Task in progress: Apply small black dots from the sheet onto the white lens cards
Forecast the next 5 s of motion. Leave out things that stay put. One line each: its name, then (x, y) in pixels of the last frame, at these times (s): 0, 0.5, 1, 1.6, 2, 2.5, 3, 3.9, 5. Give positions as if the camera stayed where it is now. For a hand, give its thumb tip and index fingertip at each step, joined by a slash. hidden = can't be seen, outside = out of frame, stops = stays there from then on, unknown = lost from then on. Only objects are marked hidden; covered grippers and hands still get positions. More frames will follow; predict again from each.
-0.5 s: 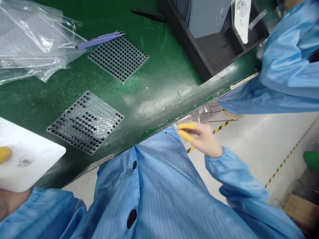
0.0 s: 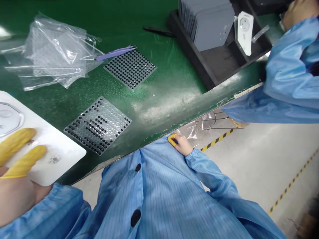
white lens card: hidden (75, 133) (87, 131) (104, 127) (103, 123) (93, 121) (94, 125) (72, 135) (78, 148)
clear sheet of black dots, partly used: (98, 125) (98, 125) (98, 125) (98, 125) (98, 125) (98, 125) (98, 125) (98, 125) (104, 123)
right hand: (167, 140)/(169, 141) (165, 148)/(165, 150) (118, 139)/(125, 140) (110, 113)/(91, 107) (101, 108)/(92, 94) (97, 94)/(78, 77) (110, 123)/(77, 109) (91, 117)/(68, 84) (101, 132)/(83, 130)

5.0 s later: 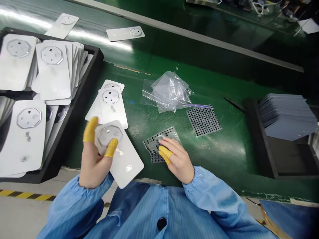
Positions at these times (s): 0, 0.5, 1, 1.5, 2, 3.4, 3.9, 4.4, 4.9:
white lens card: (158, 168) (153, 169) (153, 169) (150, 167) (149, 164) (163, 163) (229, 148) (241, 149) (242, 149)
white lens card: (125, 33) (125, 33) (125, 33) (125, 33) (125, 33) (125, 33) (125, 33) (164, 37) (133, 20)
clear sheet of black dots, partly used: (161, 144) (163, 145) (162, 145) (162, 145) (173, 139) (173, 139) (173, 139) (173, 139) (172, 142)
right hand: (162, 155)/(156, 149) (167, 156)/(162, 150) (166, 151)/(162, 148) (166, 144)/(163, 143) (164, 154)/(159, 145) (165, 153)/(174, 128) (233, 140)/(244, 127) (241, 160)/(246, 147) (177, 147)/(175, 143)

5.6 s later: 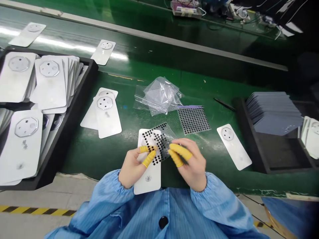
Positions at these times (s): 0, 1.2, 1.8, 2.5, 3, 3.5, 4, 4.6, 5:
white lens card: (149, 163) (129, 160) (145, 159) (148, 165) (148, 163) (151, 164) (149, 162) (153, 161) (150, 162)
left hand: (157, 153)/(158, 152) (131, 157)/(110, 132) (147, 164)/(134, 136) (148, 160)/(138, 133) (150, 163)/(138, 133) unknown
right hand: (172, 152)/(170, 146) (157, 150)/(152, 144) (154, 172)/(146, 156) (158, 165)/(149, 149) (157, 167)/(150, 156) (158, 167)/(151, 149) (162, 168)/(152, 150) (173, 147)/(164, 136) (164, 150)/(162, 137)

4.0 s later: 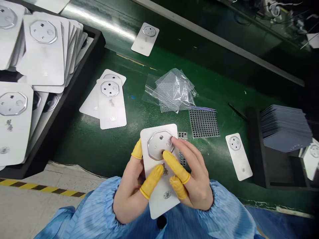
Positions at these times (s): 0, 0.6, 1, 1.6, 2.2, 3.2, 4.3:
white lens card: (161, 170) (166, 169) (162, 169) (142, 150) (131, 152) (131, 153) (134, 148)
purple tweezers: (203, 109) (203, 109) (203, 109) (203, 109) (203, 109) (203, 109) (152, 141)
left hand: (161, 165)/(154, 132) (168, 162)/(165, 134) (175, 160)/(169, 150) (150, 147)/(145, 139) (136, 141)/(133, 136) (138, 143)/(129, 122) (134, 152)/(135, 146)
right hand: (176, 179)/(165, 156) (190, 157)/(184, 143) (177, 156)/(181, 144) (178, 154)/(179, 141) (165, 158)/(165, 144) (193, 138)/(188, 130) (160, 145)/(145, 143)

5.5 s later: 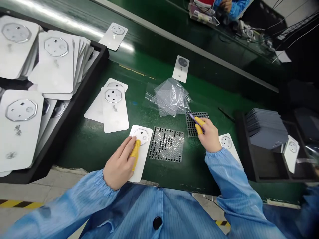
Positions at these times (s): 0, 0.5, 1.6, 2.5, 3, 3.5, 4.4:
white lens card: (137, 153) (137, 153) (137, 153) (121, 177) (165, 174) (167, 168) (171, 169)
clear sheet of black dots, partly used: (166, 145) (170, 143) (166, 151) (175, 153) stops
purple tweezers: (196, 121) (201, 126) stops
left hand: (129, 161)/(132, 164) (156, 157)/(157, 154) (153, 157)/(152, 148) (125, 172)/(117, 159) (165, 178)/(161, 157) (166, 174)/(165, 158) (171, 177)/(171, 162)
right hand: (194, 125)/(192, 118) (171, 156)/(166, 148) (167, 148)/(165, 147) (170, 153)/(167, 151) (177, 177)/(166, 170) (173, 176)/(167, 163) (180, 180)/(171, 161)

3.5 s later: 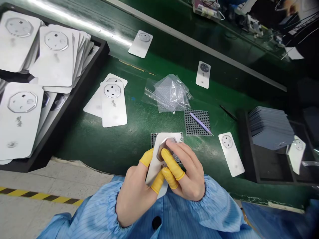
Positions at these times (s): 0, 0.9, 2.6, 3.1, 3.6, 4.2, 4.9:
white lens card: (162, 163) (166, 163) (161, 155) (157, 147) (148, 147) (128, 156) (135, 147)
white lens card: (203, 74) (203, 74) (203, 74) hidden hidden (118, 95) (118, 95)
purple tweezers: (201, 123) (201, 123) (201, 123) (201, 123) (201, 123) (194, 115) (153, 142)
left hand: (161, 169)/(162, 153) (166, 172)/(167, 157) (166, 145)/(164, 147) (155, 130)/(158, 134) (145, 127)/(149, 130) (132, 143)/(132, 135) (128, 154)/(131, 147)
right hand: (167, 170)/(162, 157) (174, 175)/(166, 155) (184, 116)/(184, 106) unknown

